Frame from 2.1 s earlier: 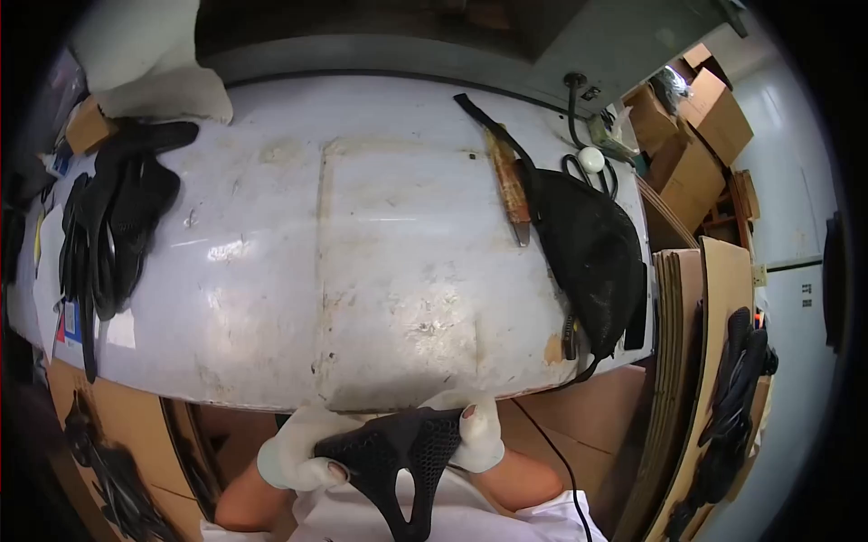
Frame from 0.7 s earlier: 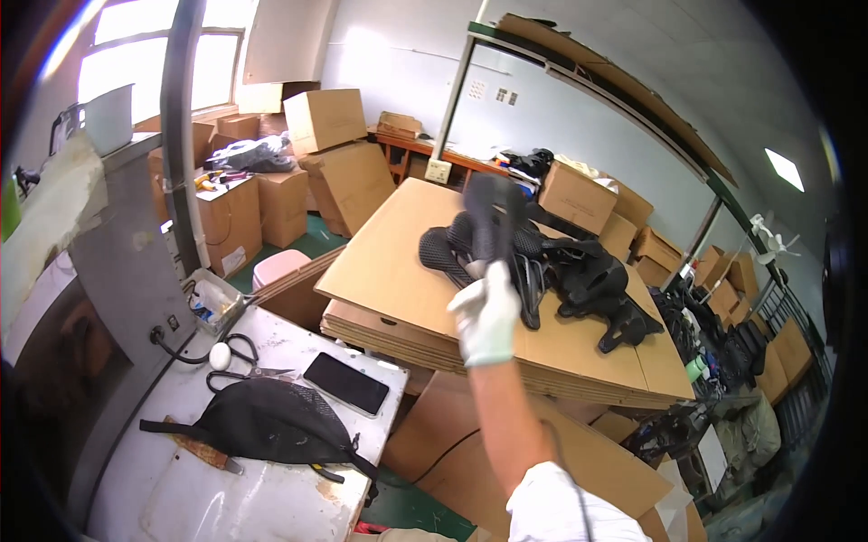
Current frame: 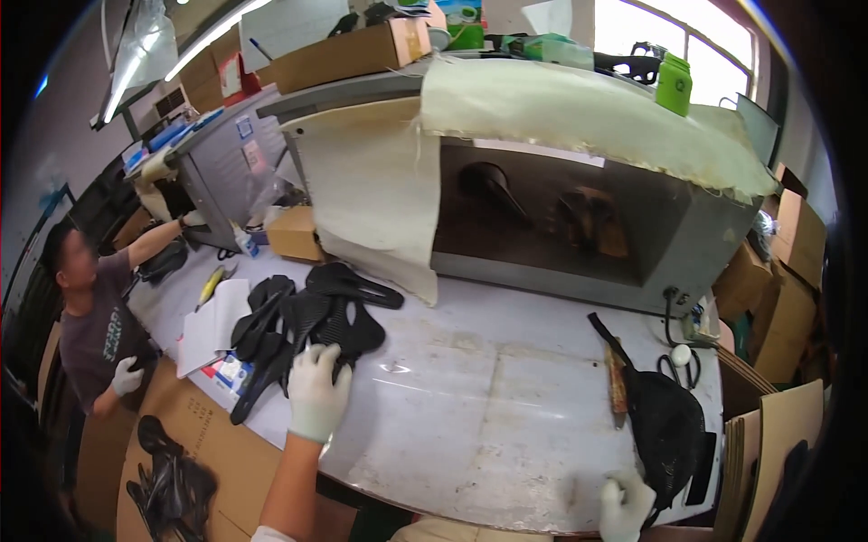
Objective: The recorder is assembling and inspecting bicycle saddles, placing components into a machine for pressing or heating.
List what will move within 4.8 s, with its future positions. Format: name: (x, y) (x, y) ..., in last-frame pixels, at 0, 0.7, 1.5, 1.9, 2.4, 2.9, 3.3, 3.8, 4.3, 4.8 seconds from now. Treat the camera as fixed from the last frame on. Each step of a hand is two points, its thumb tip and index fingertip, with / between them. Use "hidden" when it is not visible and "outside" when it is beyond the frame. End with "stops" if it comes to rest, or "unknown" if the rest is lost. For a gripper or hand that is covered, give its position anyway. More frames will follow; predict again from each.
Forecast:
black honeycomb saddle pad: (304, 325) (439, 445) (615, 452) (630, 299) (586, 212) stops
black honeycomb saddle pad: (580, 217) (580, 217) (596, 221) (473, 410) (467, 419) stops
black saddle shell with rails: (491, 190) (491, 190) (491, 190) (491, 190) (491, 190) (491, 190) (491, 190) (512, 194) (504, 221) (490, 383)
black saddle shell with rails: (190, 495) (190, 495) (190, 495) (190, 495) (190, 495) (190, 495) (190, 495) (190, 495) (190, 495) (208, 490)
left hand: (346, 373)/(334, 353) (449, 493)/(447, 504) (592, 243)/(575, 212) (449, 472)/(434, 437) (424, 479)/(402, 455) (422, 479)/(404, 457) (419, 475)/(404, 456) (425, 467)/(413, 449) (344, 493)/(340, 486) (206, 541)/(220, 534)
right hand: (610, 485)/(611, 475) (465, 506)/(453, 488) (653, 500)/(646, 495) (695, 336)/(663, 351) (611, 210)/(603, 216) (580, 212)/(589, 207) (563, 223)/(582, 216) (540, 223)/(527, 232) (566, 278)/(554, 278) (598, 430)/(593, 417)

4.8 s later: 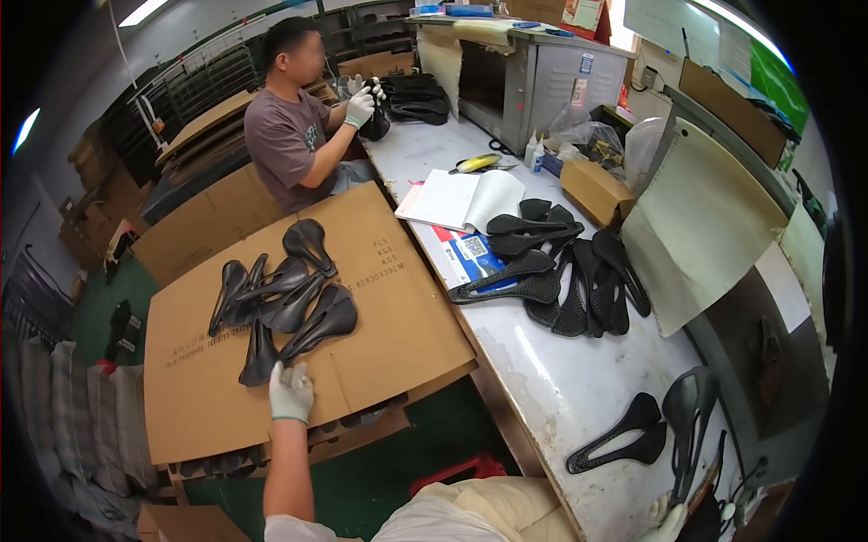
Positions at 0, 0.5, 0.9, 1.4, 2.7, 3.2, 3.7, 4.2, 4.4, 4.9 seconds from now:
black honeycomb saddle pad: (624, 436) (624, 436) (624, 436) (624, 436) (590, 358) (623, 433) (653, 507) (611, 500) (611, 499) (606, 505)
black saddle shell with rails: (689, 420) (678, 464) (674, 499) (660, 519) (619, 520) (567, 516) (665, 506) (618, 511) (615, 511) (605, 516)
black saddle shell with rails: (323, 322) (351, 323) (681, 377) (746, 298) (751, 312) (751, 312) (751, 312) hidden hidden hidden
left hand: (273, 364)/(289, 364) (302, 374)/(318, 369) (575, 378)/(576, 369) (713, 309)/(710, 322) (560, 350)/(571, 309) (579, 442)/(610, 397) (635, 516)/(677, 493) (596, 505)/(625, 475) (594, 505)/(622, 474) (589, 513)/(613, 486)
right hand: (680, 505)/(679, 495) outside/(654, 540) outside outside outside outside (621, 528)/(663, 510) (603, 524)/(631, 501) (602, 523)/(630, 500) (595, 533)/(621, 509)

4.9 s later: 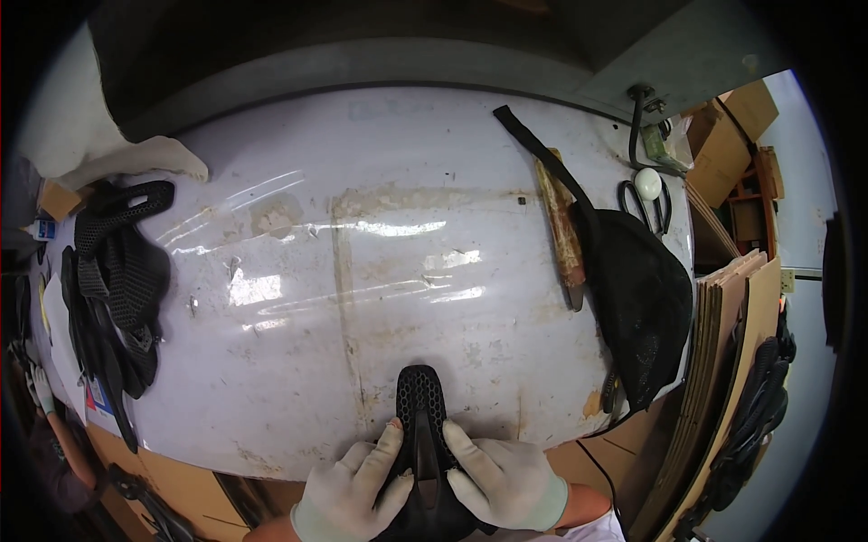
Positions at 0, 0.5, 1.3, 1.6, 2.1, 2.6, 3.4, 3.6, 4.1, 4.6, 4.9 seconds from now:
black honeycomb saddle pad: (423, 440) (421, 434) (434, 468) (435, 468) (438, 468) (442, 468) (441, 462) (437, 453) (417, 458) stops
left hand: (409, 478)/(396, 426) (416, 471)/(394, 421) (408, 434)/(413, 374) (408, 429)/(414, 373) (411, 429)/(417, 373) (415, 432)/(421, 378) (411, 433)/(418, 378) (422, 455)/(417, 396) outside/(375, 481) outside/(402, 498) (398, 539)/(403, 498)
right hand: (454, 473)/(450, 423) (434, 472)/(443, 431) (467, 524)/(454, 490) (482, 537)/(461, 516) (485, 532)/(460, 514) outside/(460, 516) (473, 512)/(455, 500) (475, 502)/(456, 488) stops

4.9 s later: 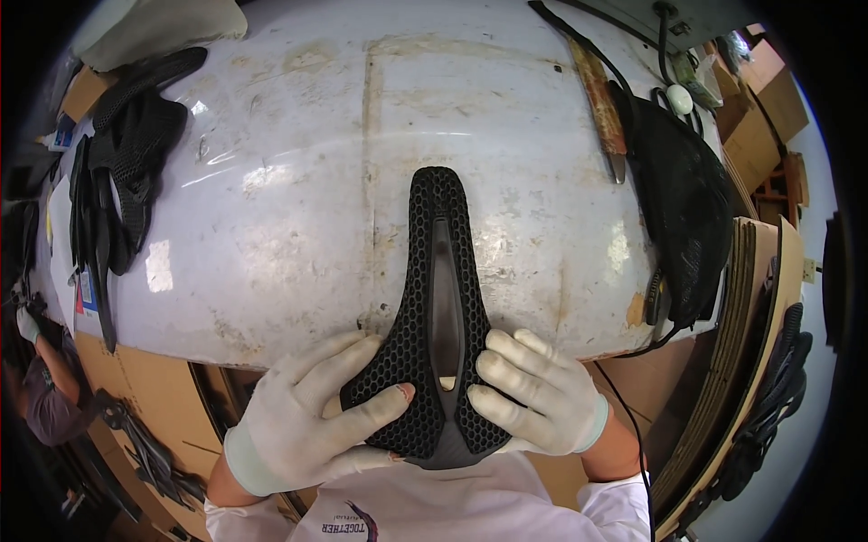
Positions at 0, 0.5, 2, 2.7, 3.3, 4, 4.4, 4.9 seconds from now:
black honeycomb saddle pad: (437, 339) (433, 331) (434, 413) (431, 436) (448, 476) (417, 481) (407, 487) (422, 484)
black saddle shell with rails: (446, 352) (439, 350) (443, 462) (434, 483) (424, 439) (395, 430) (383, 428) (388, 433)
left hand: (394, 462)/(409, 395) (404, 460)/(416, 388) (438, 411)/(410, 331) (431, 457)/(423, 376) (422, 477)/(437, 436) (417, 472)/(418, 443) (403, 474)/(403, 444) (400, 470)/(420, 445)
right hand: (497, 411)/(477, 389) (489, 413)/(472, 391) (515, 485)/(484, 423) (445, 457)/(432, 380) (433, 499)/(461, 443) (418, 503)/(460, 465) (407, 521)/(446, 472) (429, 511)/(467, 470)

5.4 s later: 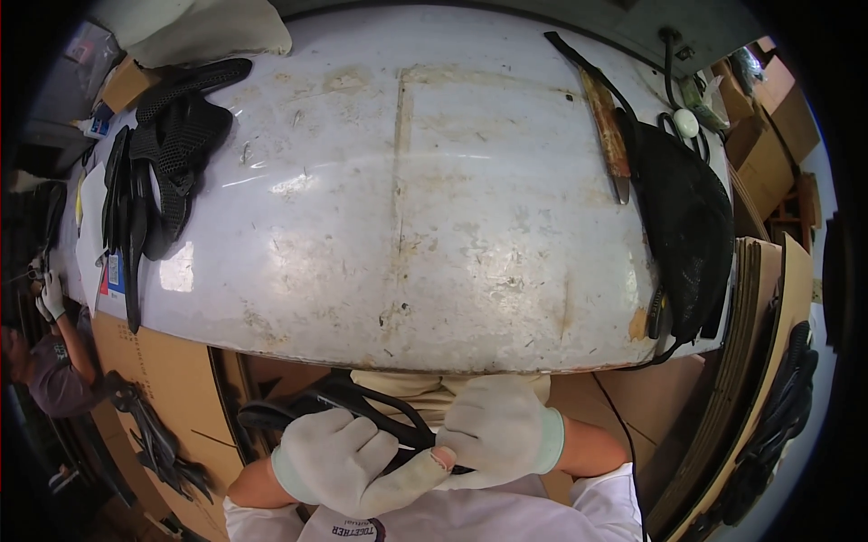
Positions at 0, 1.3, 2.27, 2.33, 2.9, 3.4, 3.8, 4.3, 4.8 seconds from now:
black honeycomb saddle pad: (292, 423) (369, 440) (389, 435) (394, 433) (389, 444) (409, 414) (420, 407) stops
black saddle shell with rails: (355, 411) (391, 410) (401, 384) (404, 380) (408, 395) (427, 362) (439, 348) stops
left hand: (417, 449)/(445, 442) (243, 477)/(301, 407) (306, 456)/(351, 409) (334, 476)/(361, 411) (307, 483)/(340, 413) (367, 457)/(378, 389) (401, 424)/(388, 388) (369, 439)/(369, 403) (392, 422)/(376, 396)
right hand: (418, 478)/(463, 450) (515, 439)/(516, 414) (472, 412)/(485, 371) (482, 401)/(488, 363) (461, 447)/(483, 396) (436, 424)/(495, 375) (463, 405)/(534, 388) (497, 389)/(536, 382) (449, 408)/(529, 378)

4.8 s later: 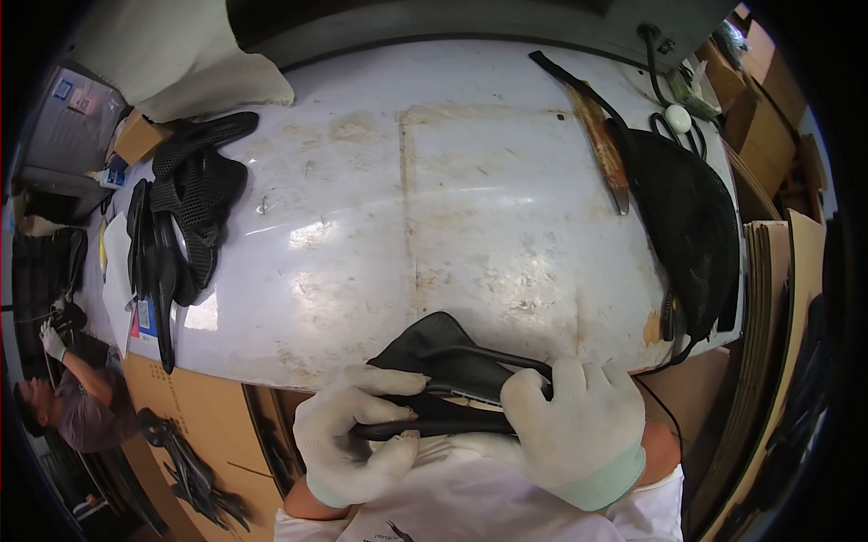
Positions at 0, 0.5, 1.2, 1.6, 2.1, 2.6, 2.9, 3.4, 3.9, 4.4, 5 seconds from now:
black honeycomb saddle pad: (441, 425) (433, 415) (433, 408) (438, 409) (439, 368) (436, 333) (424, 343) (453, 434) (448, 460) (441, 449) (446, 450)
black saddle shell with rails: (454, 370) (454, 364) (454, 357) (455, 360) (479, 354) (451, 392) (459, 367) (467, 393) (474, 417) (460, 399) (444, 380)
left hand: (420, 441)/(404, 419) (446, 428)/(392, 403) (461, 420)/(400, 396) (444, 418)/(416, 393) (428, 417)/(364, 297) (472, 452)/(429, 328) (445, 438)/(428, 351) (434, 468)/(459, 425) (440, 482)/(442, 444) (439, 466)/(427, 432) (434, 453)/(435, 414)
right hand: (472, 425)/(543, 393) (465, 424)/(540, 386) (465, 410)/(536, 382) (465, 416)/(537, 398) (486, 397)/(533, 360) (481, 391)/(455, 359) (501, 404)/(500, 317) (499, 457)/(501, 423) (485, 487)/(512, 453) (472, 478)/(455, 420) (485, 454)/(465, 432)

